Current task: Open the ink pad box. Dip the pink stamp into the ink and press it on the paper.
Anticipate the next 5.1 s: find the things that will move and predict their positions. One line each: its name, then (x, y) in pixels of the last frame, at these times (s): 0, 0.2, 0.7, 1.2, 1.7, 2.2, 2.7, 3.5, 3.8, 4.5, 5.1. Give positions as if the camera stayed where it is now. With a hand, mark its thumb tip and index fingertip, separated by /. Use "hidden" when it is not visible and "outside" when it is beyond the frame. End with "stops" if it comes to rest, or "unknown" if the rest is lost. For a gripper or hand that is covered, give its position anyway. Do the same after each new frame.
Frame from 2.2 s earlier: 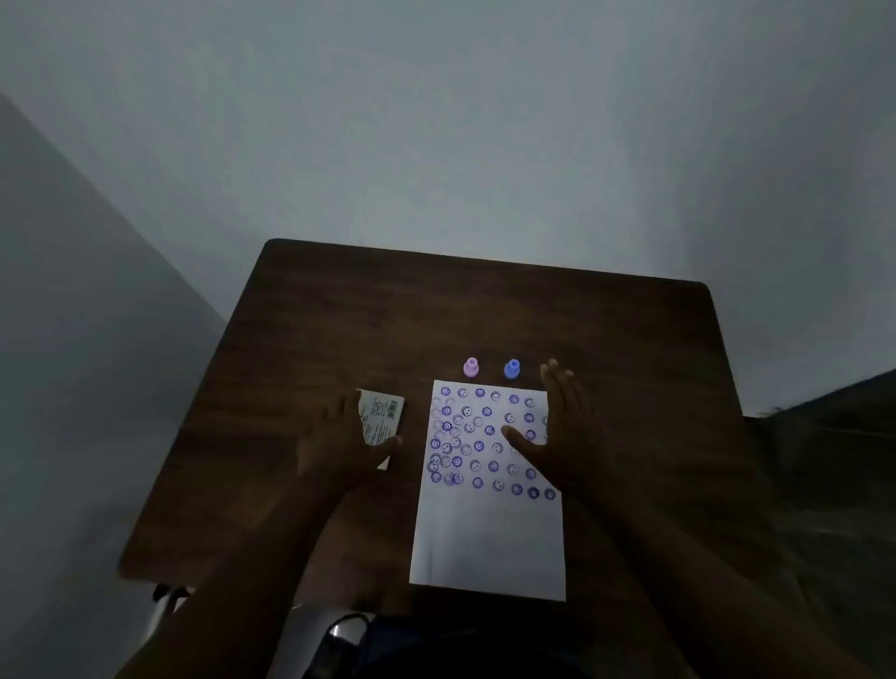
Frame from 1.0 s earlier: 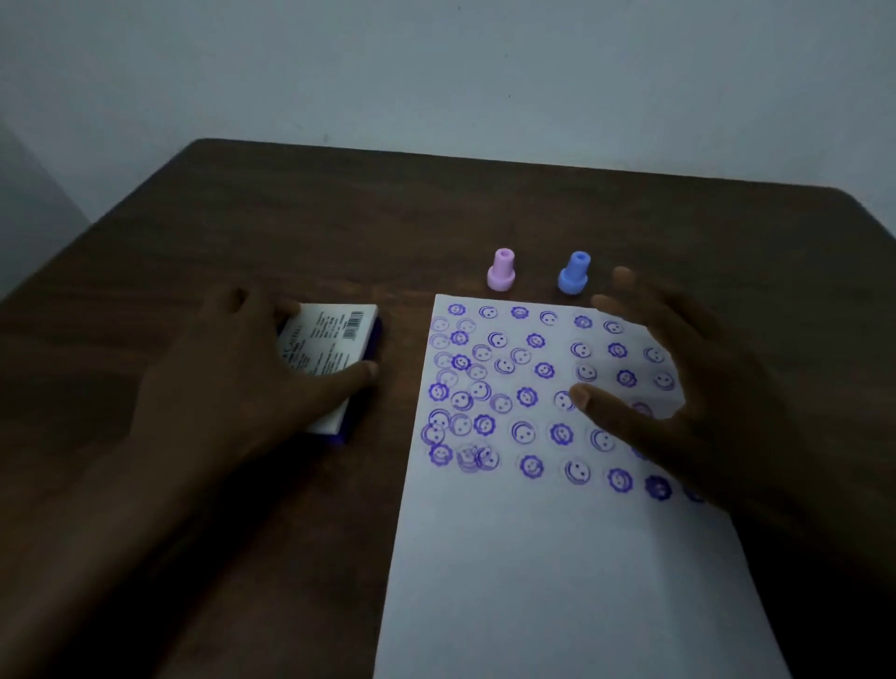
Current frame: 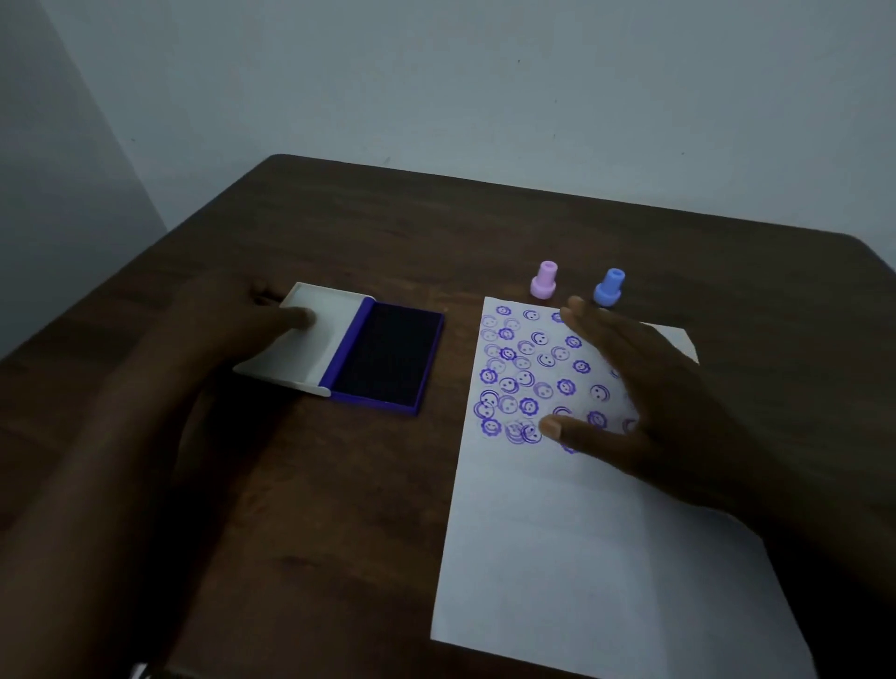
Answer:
purple ink pad box with white lid: (357, 349) (352, 353) (344, 363) stops
pink stamp: (545, 280) (545, 280) (545, 280) (520, 265) (394, 253) (417, 249) (406, 320) (408, 328) (409, 325) (571, 406) (488, 450)
pink stamp cap: (542, 291) (542, 291) (542, 291) (513, 274) (382, 254) (351, 234) (336, 231) (337, 243) (341, 244) (354, 253) (356, 252)
left hand: (314, 308)/(289, 302) (320, 313)/(290, 298) (323, 255)/(319, 245) (335, 250)/(344, 247) (365, 272)/(375, 236) (343, 250)/(353, 226) (322, 232)/(333, 215) (310, 231)/(335, 227) (315, 231)/(339, 229) (327, 234)/(352, 228) (327, 234)/(354, 229)
right hand: (547, 424)/(560, 305) (535, 435)/(549, 310) (531, 297)/(550, 248) (510, 268)/(514, 255) (404, 259)/(391, 236) (415, 263)/(408, 227) (396, 323)/(391, 304) (402, 326)/(400, 320) (401, 330)/(392, 310) (565, 423)/(573, 373) (480, 455)/(479, 423)

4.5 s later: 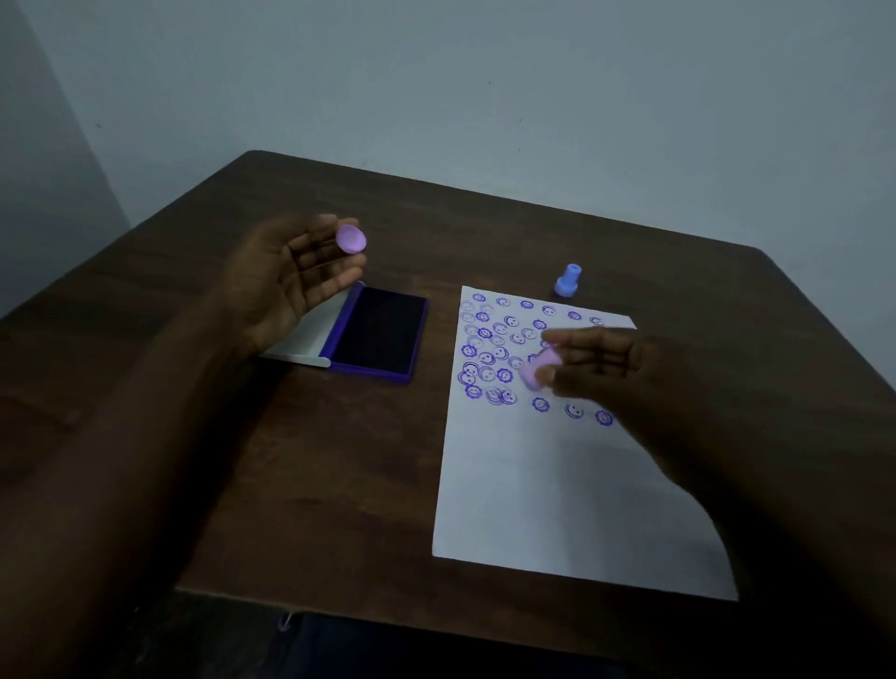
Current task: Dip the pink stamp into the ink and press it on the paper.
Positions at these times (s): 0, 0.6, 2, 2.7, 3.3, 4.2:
pink stamp: (540, 368) (471, 409) (467, 413) (539, 326) (492, 309) (429, 278)
pink stamp cap: (350, 239) (352, 239) (368, 254) (368, 255) (393, 264) (412, 280)
left hand: (329, 220)/(349, 217) (330, 220)/(352, 218) (345, 233)/(376, 244) (345, 234)/(375, 241) (379, 276)/(401, 250) (397, 301)/(420, 262)
right hand: (538, 376)/(542, 341) (467, 409)/(465, 384) (461, 405)/(461, 394) (538, 329)/(543, 302) (516, 318)/(500, 294) (430, 286)/(443, 258)

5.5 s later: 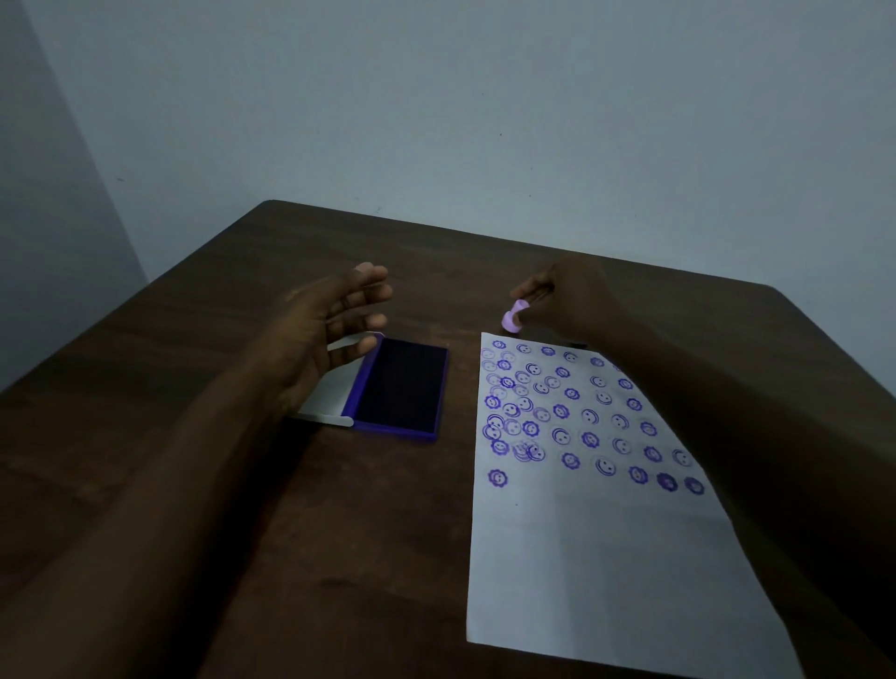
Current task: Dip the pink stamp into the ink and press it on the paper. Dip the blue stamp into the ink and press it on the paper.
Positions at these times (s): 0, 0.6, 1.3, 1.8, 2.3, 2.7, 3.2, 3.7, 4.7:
blue stamp: (587, 329) (587, 329) (460, 283) (429, 308) (426, 332) (407, 373) (406, 373) (432, 345) (531, 474)
blue stamp cap: (585, 337) (585, 337) (448, 283) (415, 310) (369, 275) (356, 278) (369, 287) (364, 285) (377, 289)
left hand: (368, 269)/(387, 272) (370, 269)/(389, 270) (397, 298)/(405, 276) (405, 324)/(417, 295) (359, 273)/(375, 258) (348, 271)/(364, 262) (358, 280)/(378, 272) (352, 280)/(370, 267) (363, 281)/(381, 270)
right hand: (510, 320)/(514, 300) (568, 277)/(567, 257) (473, 287)/(467, 277) (439, 326)/(434, 290) (432, 330)/(435, 307) (404, 375)/(400, 351) (404, 380)/(401, 365) (428, 354)/(433, 320) (530, 481)/(530, 439)

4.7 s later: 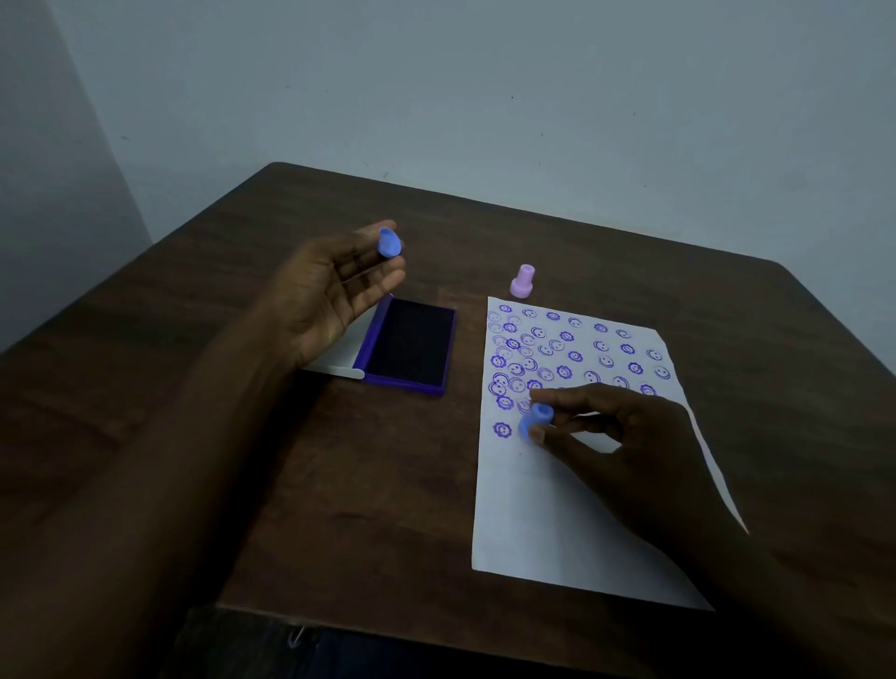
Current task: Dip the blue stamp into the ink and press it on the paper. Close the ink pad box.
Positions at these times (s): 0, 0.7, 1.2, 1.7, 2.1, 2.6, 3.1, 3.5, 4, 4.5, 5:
blue stamp: (535, 421) (532, 429) (532, 428) (591, 369) (539, 332) (498, 309) (488, 314) (544, 270) (586, 281) (576, 292) (577, 291)
blue stamp cap: (389, 244) (391, 255) (395, 254) (392, 250) (449, 286) (467, 307) (472, 314) (529, 270) (581, 289) (572, 302) (573, 302)
left hand: (374, 237)/(392, 227) (377, 246)/(395, 235) (379, 247)/(397, 235) (376, 246)/(393, 231) (435, 291)/(454, 265) (451, 321)/(471, 285) (458, 333)/(478, 293) (460, 290)/(462, 254) (397, 248)/(400, 231) (393, 246)/(397, 230) (390, 244)/(392, 230)
right hand: (533, 430)/(534, 392) (530, 439)/(528, 417) (525, 439)/(526, 416) (582, 380)/(587, 347) (539, 342)/(539, 312) (504, 326)/(503, 288) (492, 332)/(499, 291) (545, 291)/(551, 252) (588, 283)/(590, 264) (578, 297)/(579, 280) (569, 292)/(582, 254)

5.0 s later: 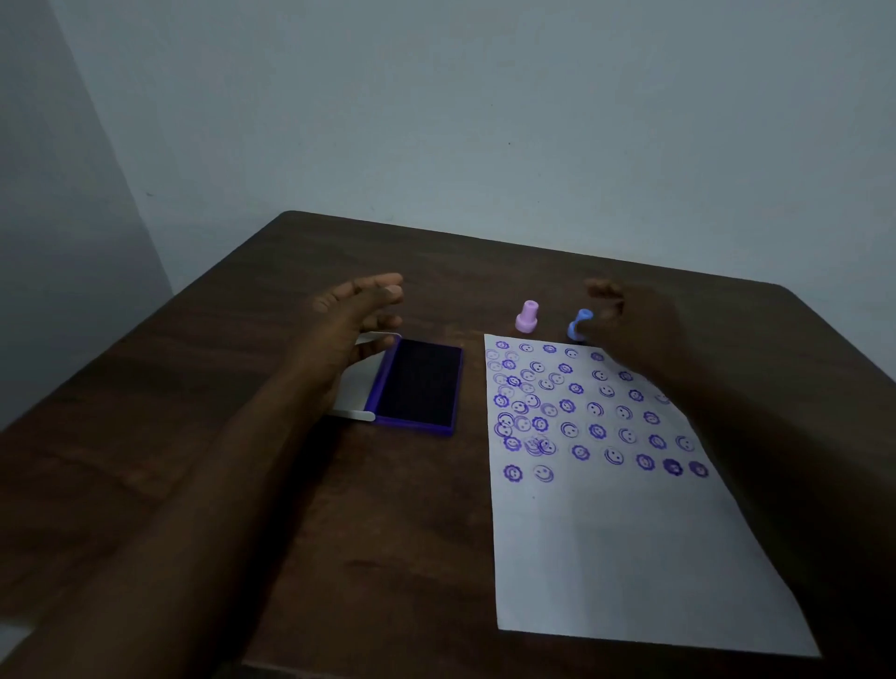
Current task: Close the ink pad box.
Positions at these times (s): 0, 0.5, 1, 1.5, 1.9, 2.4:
purple ink pad box with white lid: (393, 382) (393, 382) (374, 388) (420, 383) (452, 385) (463, 380)
left hand: (397, 290)/(399, 276) (378, 315)/(368, 302) (317, 316)/(307, 342) (430, 308)/(396, 295) (469, 372)/(424, 329) (478, 382)/(426, 331)
right hand: (574, 326)/(585, 288) (436, 432)/(450, 316) (429, 434)/(452, 329) (430, 434)/(455, 320) (440, 438)/(483, 297) (440, 433)/(481, 299)

